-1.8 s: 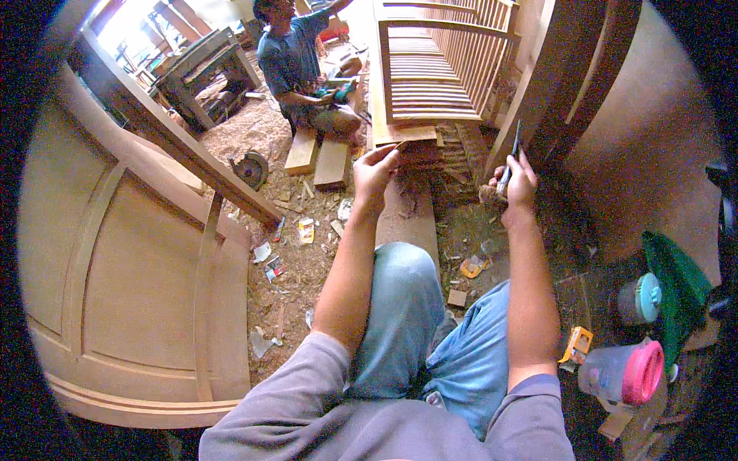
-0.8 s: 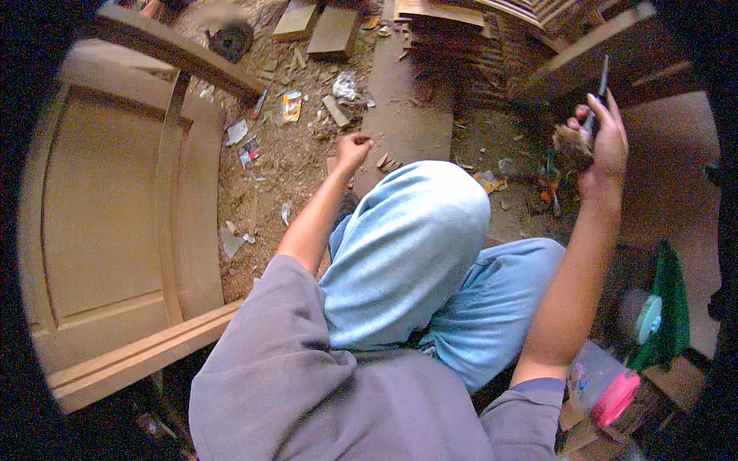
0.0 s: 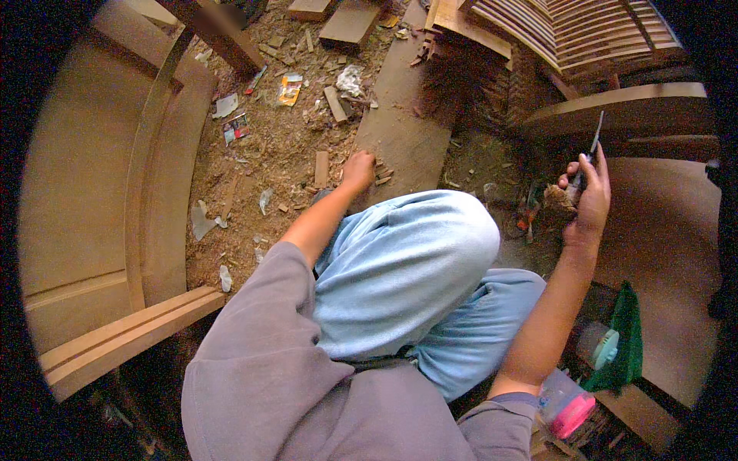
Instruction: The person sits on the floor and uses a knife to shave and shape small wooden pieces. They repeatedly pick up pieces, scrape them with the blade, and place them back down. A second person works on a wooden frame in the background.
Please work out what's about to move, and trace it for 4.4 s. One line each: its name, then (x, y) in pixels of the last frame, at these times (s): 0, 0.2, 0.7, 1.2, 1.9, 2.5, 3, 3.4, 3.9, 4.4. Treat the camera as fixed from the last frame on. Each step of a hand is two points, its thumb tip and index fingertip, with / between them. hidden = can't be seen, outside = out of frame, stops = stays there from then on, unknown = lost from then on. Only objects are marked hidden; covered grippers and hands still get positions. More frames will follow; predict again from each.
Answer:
metal chisel with frayed wooden handle: (583, 169) (579, 172) (539, 139) (531, 124) (538, 127) (536, 122) (536, 124) (535, 124) (541, 125) (599, 170)
small wooden peg: hidden (387, 148) (517, 52) (535, 54) (538, 50) (538, 54) (535, 59) (532, 69) hidden hidden
left hand: (373, 167)/(371, 164) (384, 148)/(382, 145) (513, 56)/(507, 55) (533, 60)/(525, 58) (539, 64)/(533, 54) (535, 64)/(538, 51) (525, 67)/(527, 57) (528, 77)/(529, 62) (515, 81)/(516, 70) (474, 134)/(473, 111)
right hand: (583, 156)/(589, 140) (581, 154)/(588, 137) (541, 138)/(543, 109) (533, 131)/(536, 101) (541, 131)/(544, 99) (534, 129)/(542, 98) (532, 130)/(543, 99) (532, 131)/(542, 100) (538, 130)/(554, 102) (607, 148)/(608, 152)

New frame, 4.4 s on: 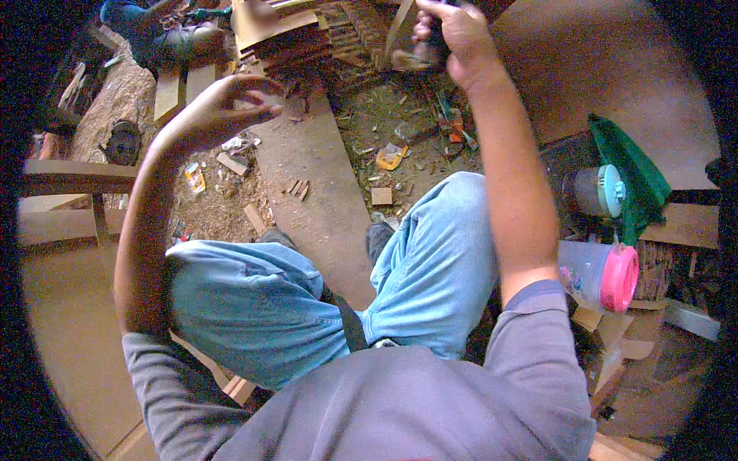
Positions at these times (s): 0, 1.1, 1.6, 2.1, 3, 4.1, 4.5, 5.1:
metal chisel with frayed wooden handle: (434, 32) (364, 125) (354, 123) (347, 119) (392, 83) (420, 60) (410, 62) (364, 72)
small wooden peg: hidden hidden hidden hidden (376, 99) (381, 60) (373, 82) (310, 14)
left hand: (277, 115)/(277, 96) (194, 198)/(192, 183) (183, 203)/(180, 188) (181, 200)/(177, 185) (217, 154)/(220, 138) (384, 69)/(377, 65) (372, 91)/(366, 93) (303, 18)/(312, 30)
right hand: (420, 8)/(425, 11) (361, 131)/(370, 121) (357, 130)/(360, 119) (352, 127)/(355, 113) (380, 92)/(384, 89) (386, 67)/(392, 62) (379, 72)/(379, 73) (364, 91)/(354, 36)

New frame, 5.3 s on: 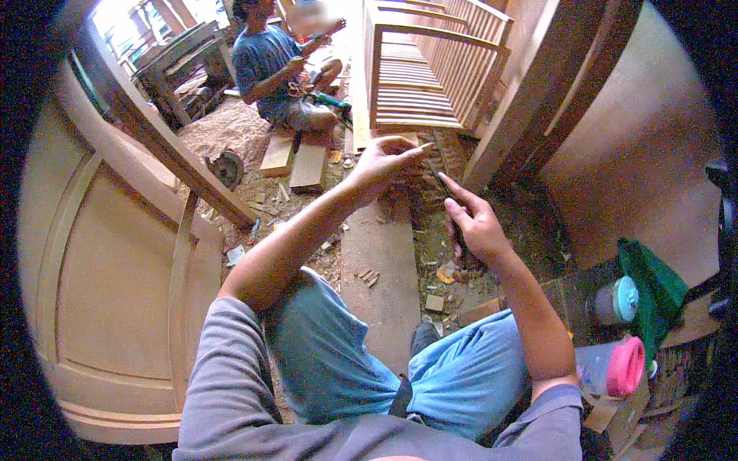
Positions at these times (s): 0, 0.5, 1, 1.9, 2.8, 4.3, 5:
metal chisel with frayed wooden handle: (450, 204) (452, 206) (453, 203) (454, 199) (496, 198) (392, 180) (380, 208)
small wooden peg: (424, 148) (428, 148) (426, 149) (425, 157) (401, 178) (328, 185) (358, 186)
left hand: (425, 152)/(422, 154) (423, 155)/(424, 155) (425, 156)/(424, 156) (423, 164)/(419, 161) (401, 182)/(392, 182) (328, 183)/(327, 188) (355, 189)/(353, 191)
right hand: (446, 204)/(441, 174) (448, 201)/(443, 174) (446, 200)/(443, 173) (450, 199)/(444, 174) (494, 179)/(492, 160) (386, 181)/(382, 165) (373, 211)/(373, 191)

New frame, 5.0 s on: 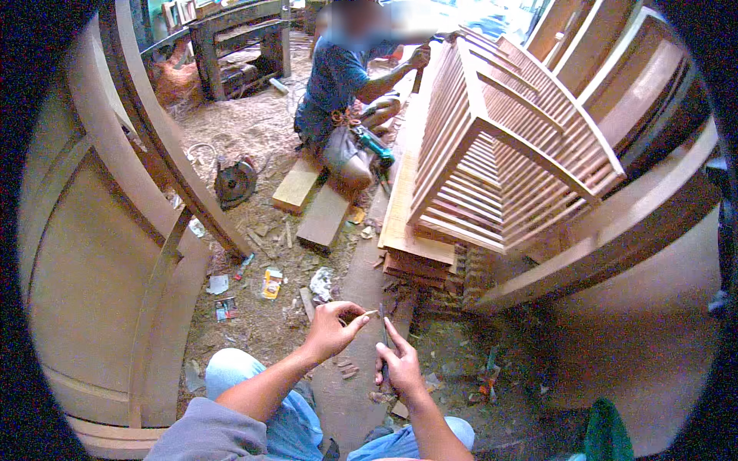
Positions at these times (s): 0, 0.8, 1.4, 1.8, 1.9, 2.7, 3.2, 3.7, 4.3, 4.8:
metal chisel with frayed wooden handle: (385, 346) (414, 406) (403, 415) (439, 371) (488, 362) (425, 381) (494, 367) (436, 367) (442, 366) (491, 357)
small wooden peg: (370, 313) (397, 342) (391, 359) (444, 322) (435, 350) (425, 317) (428, 313) (429, 318) (418, 310) (437, 349)
left hand: (366, 317)/(362, 315) (400, 350)/(389, 343) (386, 367)/(384, 357) (432, 329)/(429, 322) (429, 343)/(426, 337) (417, 325)/(413, 317) (426, 323)/(423, 313) (428, 332)/(422, 320) (414, 322)/(412, 313) (430, 348)/(424, 334)
right hand: (377, 348)/(385, 320) (413, 407)/(420, 375) (403, 420)/(404, 390) (449, 365)/(453, 339) (509, 337)/(517, 314) (418, 382)/(430, 350) (506, 354)/(518, 330) (439, 359)/(441, 340) (444, 365)/(448, 336) (505, 342)/(512, 323)

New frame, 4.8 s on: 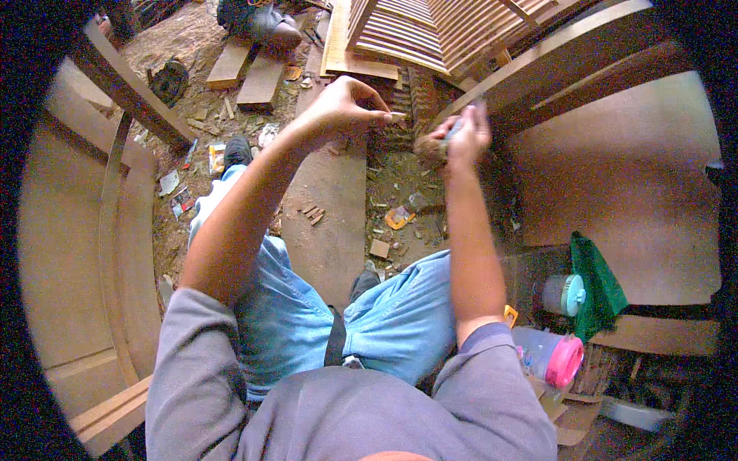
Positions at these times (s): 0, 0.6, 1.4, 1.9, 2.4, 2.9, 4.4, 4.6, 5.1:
metal chisel with frayed wooden handle: (455, 128) (399, 140) (454, 132) (450, 137) (435, 139) (426, 139) (419, 182) (416, 179) (514, 142)
small wooden peg: (397, 116) (372, 81) (348, 103) (306, 206) (295, 212) hidden hidden hidden hidden
left hand: (389, 112)/(380, 107) (368, 86)/(365, 88) (351, 109)/(334, 105) (308, 206)/(300, 203) (294, 215)/(288, 211) (297, 211)/(292, 205) (381, 123)/(387, 110) (374, 122)/(380, 110) (381, 117)/(385, 111)
right hand: (465, 107)/(467, 94) (394, 137)/(389, 110) (460, 112)/(458, 96) (456, 110)/(459, 90) (437, 108)/(439, 87) (428, 110)/(430, 90) (412, 178)/(411, 141) (405, 174)/(406, 138) (522, 112)/(527, 93)

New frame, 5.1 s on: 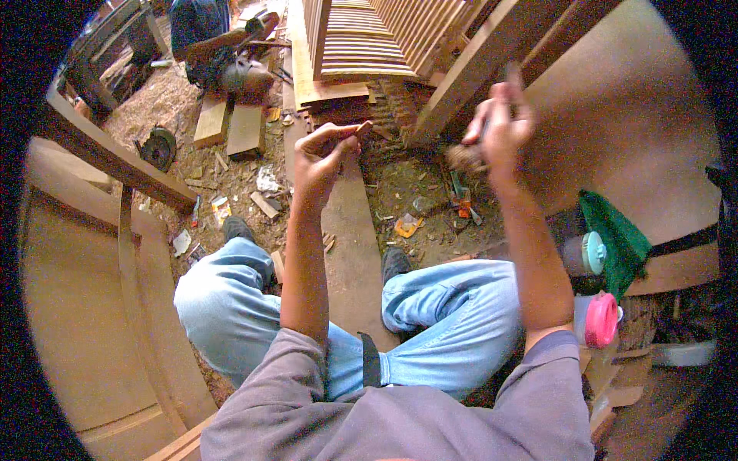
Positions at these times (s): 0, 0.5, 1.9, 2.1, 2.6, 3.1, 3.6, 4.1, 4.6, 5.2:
metal chisel with frayed wooden handle: (489, 121) (399, 169) (408, 167) (408, 168) (400, 180) (501, 141) (415, 167) (464, 133) (410, 175) (396, 166)
small wooden peg: (363, 129) (357, 128) (367, 128) (367, 130) (372, 135) (408, 175) (365, 135) (390, 152) (359, 136) (359, 123)
left hand: (360, 134)/(363, 127) (350, 134)/(354, 130) (363, 139)/(368, 132) (365, 141)/(366, 135) (373, 145)/(372, 144) (400, 179)/(399, 176) (361, 139)/(372, 142) (382, 153)/(388, 153) (358, 144)/(367, 145) (366, 140)/(371, 140)
right hand: (487, 89)/(488, 70) (403, 181)/(388, 155) (406, 173)/(393, 145) (406, 175)/(393, 149) (395, 168)/(389, 152) (497, 118)/(500, 107) (408, 167)/(396, 144) (472, 101)/(473, 84) (404, 173)/(390, 152) (398, 146)/(391, 134)

